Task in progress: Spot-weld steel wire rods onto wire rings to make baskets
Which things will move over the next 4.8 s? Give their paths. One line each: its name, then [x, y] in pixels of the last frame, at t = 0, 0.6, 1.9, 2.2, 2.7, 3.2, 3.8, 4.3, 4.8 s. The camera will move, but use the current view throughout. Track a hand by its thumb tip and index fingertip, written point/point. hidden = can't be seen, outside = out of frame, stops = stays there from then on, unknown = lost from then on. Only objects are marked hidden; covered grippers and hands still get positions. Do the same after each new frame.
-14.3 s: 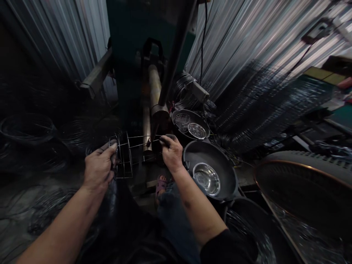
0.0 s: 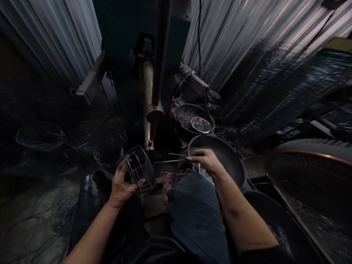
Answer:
round wire basket frame: [140, 169] [141, 157] [142, 150] [142, 152] [144, 153] [143, 152] [139, 151] stops
U-shaped steel wire rods: [172, 161] [166, 146] [165, 140] [165, 140] [166, 139] [167, 140] [163, 142] [162, 140] [163, 137]
left hand: [143, 176]/[129, 155] [145, 165]/[134, 144] [144, 159]/[133, 137] [144, 160]/[133, 137] [144, 160]/[135, 138] [144, 161]/[134, 139] [143, 159]/[131, 137] unknown
right hand: [186, 157]/[190, 161] [174, 141]/[179, 142] [172, 136]/[177, 137] [173, 135]/[177, 136] [172, 135]/[177, 136] [175, 135]/[178, 135] [168, 142]/[172, 144] [168, 138]/[172, 141] [168, 136]/[172, 138]

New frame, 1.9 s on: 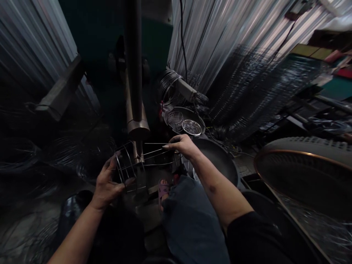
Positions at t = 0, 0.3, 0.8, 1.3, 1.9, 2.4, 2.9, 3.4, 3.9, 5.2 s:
right hand: [163, 147]/[168, 147] [163, 147]/[168, 146] [163, 146]/[168, 146] [165, 146]/[169, 145] [158, 155]/[163, 157] [158, 151]/[163, 152] [158, 149]/[162, 149] [158, 147]/[161, 145] [158, 150]/[162, 149] [158, 146]/[163, 146]

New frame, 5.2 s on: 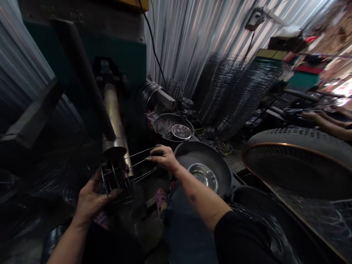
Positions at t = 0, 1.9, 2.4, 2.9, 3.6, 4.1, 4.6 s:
round wire basket frame: [115, 182] hidden [118, 185] outside [116, 242] [117, 239] [119, 245]
U-shaped steel wire rods: [141, 162] [148, 167] [147, 166] [141, 190] [149, 196] stops
right hand: [144, 158]/[150, 157] [159, 156]/[160, 153] [159, 157]/[160, 154] [154, 256]/[147, 226] outside/[124, 262] [126, 220]/[133, 226] [128, 214]/[135, 211]

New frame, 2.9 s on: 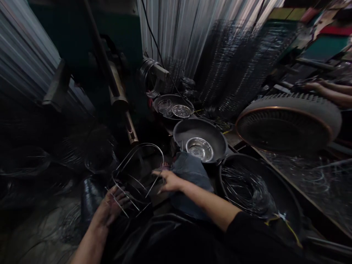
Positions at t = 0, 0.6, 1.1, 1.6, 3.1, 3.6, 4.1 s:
round wire basket frame: [129, 195] [128, 181] [129, 177] [131, 180] [133, 157] [128, 151] [127, 147]
U-shaped steel wire rods: [144, 153] [151, 154] [152, 153] [152, 152] [152, 137] [146, 130] [143, 126]
left hand: [117, 185]/[122, 182] [136, 192]/[119, 175] [140, 187]/[126, 175] unknown
right hand: [157, 193]/[151, 177] [136, 194]/[135, 190] [134, 165]/[139, 169] [135, 163]/[140, 162] [145, 132]/[150, 136] [136, 128]/[142, 132] [134, 122]/[139, 128]

